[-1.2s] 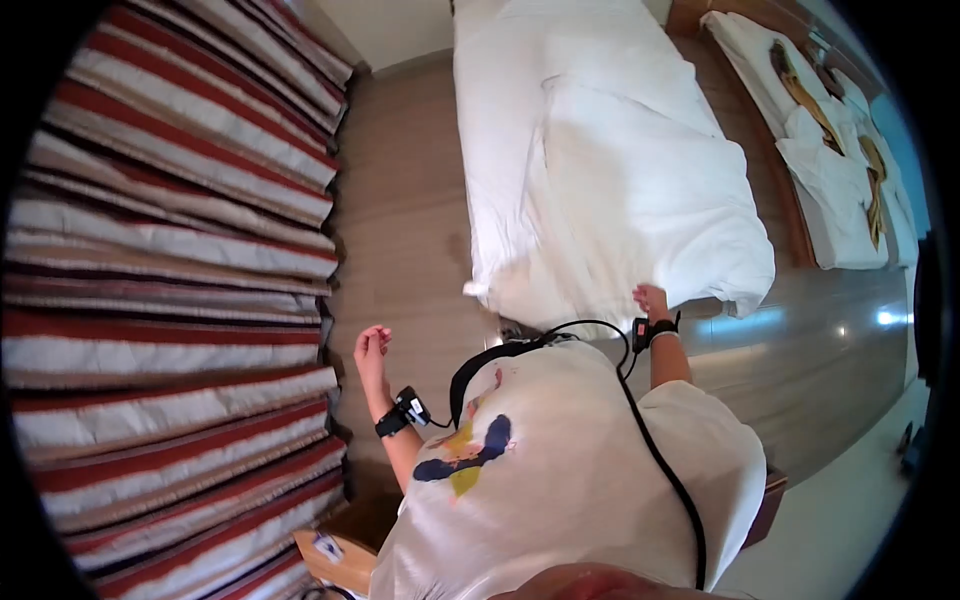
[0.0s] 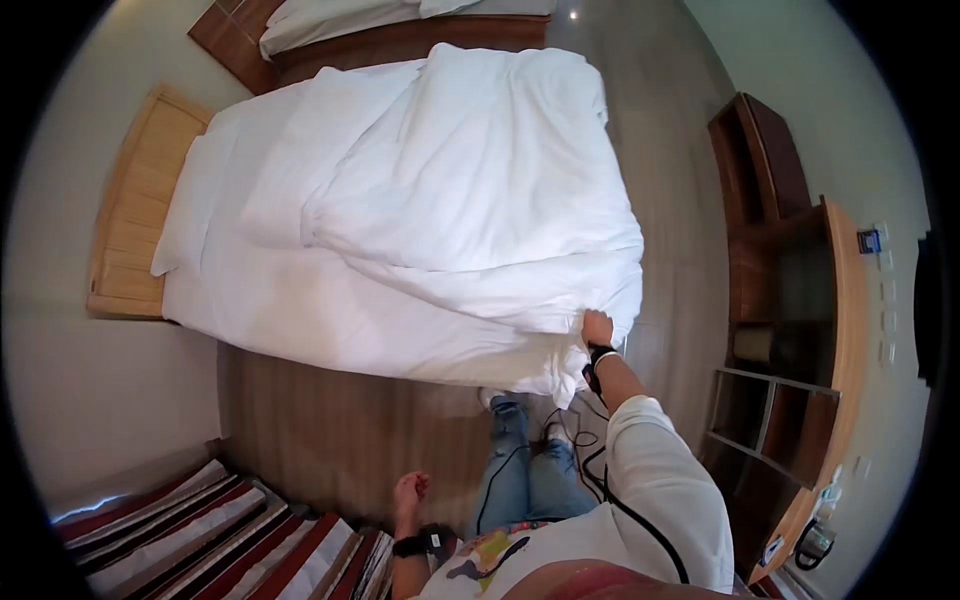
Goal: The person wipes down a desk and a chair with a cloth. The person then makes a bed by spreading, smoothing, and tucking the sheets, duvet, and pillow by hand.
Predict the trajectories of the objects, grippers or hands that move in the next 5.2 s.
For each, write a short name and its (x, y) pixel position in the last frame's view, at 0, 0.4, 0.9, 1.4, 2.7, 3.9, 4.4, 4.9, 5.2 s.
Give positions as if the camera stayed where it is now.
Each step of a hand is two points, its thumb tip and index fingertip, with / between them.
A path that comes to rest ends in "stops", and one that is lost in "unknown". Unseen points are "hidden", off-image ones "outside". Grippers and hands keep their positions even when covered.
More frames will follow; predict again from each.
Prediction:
white duvet: (465, 187) (465, 228) (465, 245) (447, 180) (381, 226) (360, 176) (284, 166) (195, 201) (231, 208)
left hand: (411, 470)/(420, 469) (458, 423)/(478, 416) (454, 452)/(460, 443) (303, 299)/(335, 279) (178, 406)/(183, 404) (278, 251)/(271, 238) (227, 188)/(228, 184) (176, 191)/(187, 185) (215, 273)/(224, 270)
right hand: (587, 319)/(587, 315) (533, 413)/(530, 404) (511, 476)/(508, 468) (743, 222)/(739, 187) (466, 421)/(469, 415) (393, 297)/(392, 299) (345, 275)/(349, 271) (260, 356)/(266, 353) (244, 315)/(250, 314)

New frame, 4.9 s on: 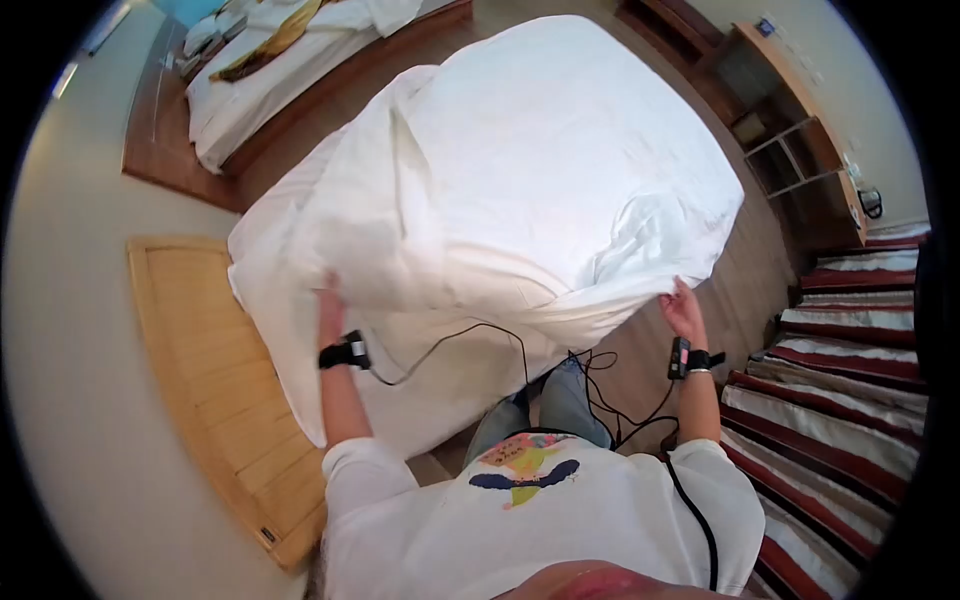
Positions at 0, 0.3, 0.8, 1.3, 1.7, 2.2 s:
white duvet: (518, 187) (525, 195) (519, 196) (551, 208) (561, 266) (571, 340)
left hand: (332, 277)/(332, 268) (445, 341)/(439, 336) (446, 281)/(427, 269) (467, 287)/(453, 271) (432, 428)/(418, 425) (390, 459)/(381, 457)
right hand: (676, 276)/(669, 275) (580, 305)/(574, 305) (476, 313)/(486, 278) (528, 210)/(535, 196) (572, 367)/(569, 370) (573, 390)/(568, 393)

